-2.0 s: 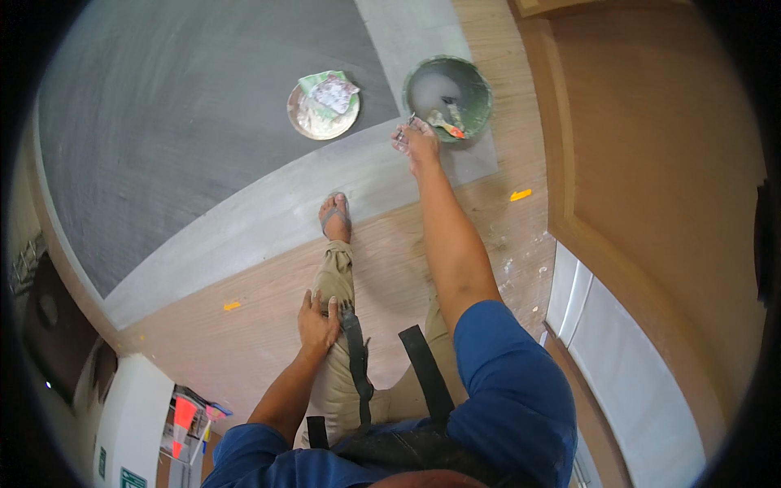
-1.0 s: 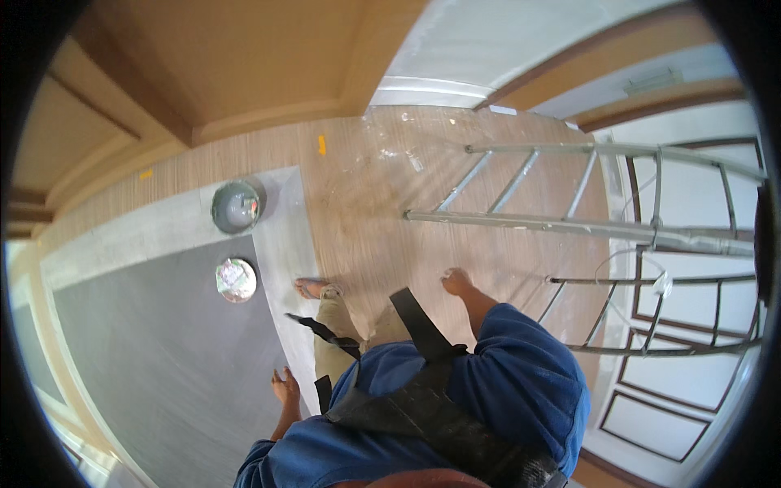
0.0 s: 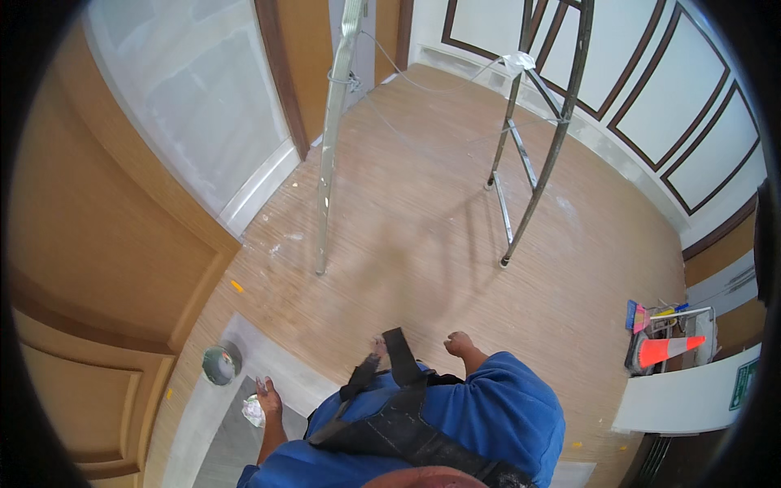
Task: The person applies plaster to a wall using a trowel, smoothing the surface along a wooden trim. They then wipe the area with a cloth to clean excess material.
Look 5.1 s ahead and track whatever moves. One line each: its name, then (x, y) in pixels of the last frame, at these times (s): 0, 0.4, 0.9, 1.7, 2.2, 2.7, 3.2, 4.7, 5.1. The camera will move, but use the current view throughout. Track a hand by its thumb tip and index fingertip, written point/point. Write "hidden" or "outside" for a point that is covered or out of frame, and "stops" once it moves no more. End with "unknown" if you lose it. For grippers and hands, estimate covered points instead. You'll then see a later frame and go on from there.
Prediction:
white cloth: (519, 62) (519, 62) (511, 55) (504, 64) (419, 78) (276, 257) (210, 350) (137, 197) (151, 120)
left hand: (266, 377)/(257, 376) (310, 429)/(296, 433) (321, 335)/(310, 340) (327, 311)/(320, 322) (324, 154)/(335, 155) (250, 241)/(259, 234) (195, 350)/(201, 342) (131, 184)/(136, 179) (150, 102)/(155, 101)
right hand: (442, 342)/(449, 340) (466, 271)/(474, 268) (500, 55)/(509, 48) (519, 59)/(523, 61) (429, 47)/(416, 39) (279, 177)/(279, 159) (336, 144)/(346, 147) (232, 90)/(241, 80) (275, 56)/(306, 60)

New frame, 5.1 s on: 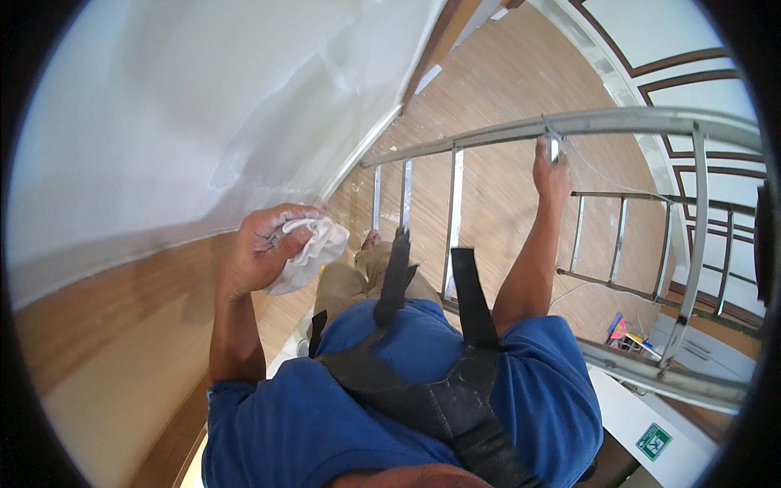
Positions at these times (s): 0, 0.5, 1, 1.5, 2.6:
white cloth: (310, 250) (436, 96) outside hidden hidden
left hand: (305, 233)/(316, 218) (438, 76)/(453, 67) outside unknown
right hand: (540, 137)/(562, 155) (532, 152)/(550, 165) (503, 170)/(535, 176) unknown

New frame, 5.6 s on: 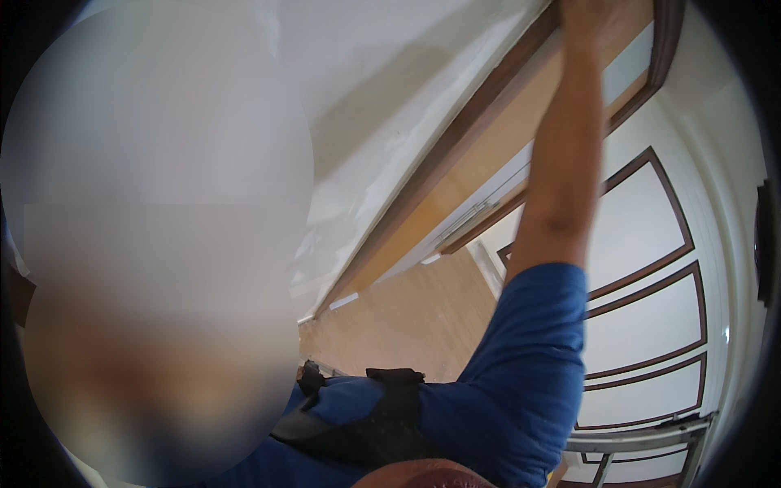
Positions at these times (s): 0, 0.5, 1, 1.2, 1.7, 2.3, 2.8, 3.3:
white cloth: hidden hidden hidden (31, 284) (138, 395) hidden hidden hidden
white cloth: hidden (433, 136) (349, 314) (309, 310) (223, 310) hidden hidden hidden
right hand: outside (422, 144)/(425, 133) (349, 294)/(348, 290) (310, 300)/(306, 294) (232, 285)/(220, 288) unknown

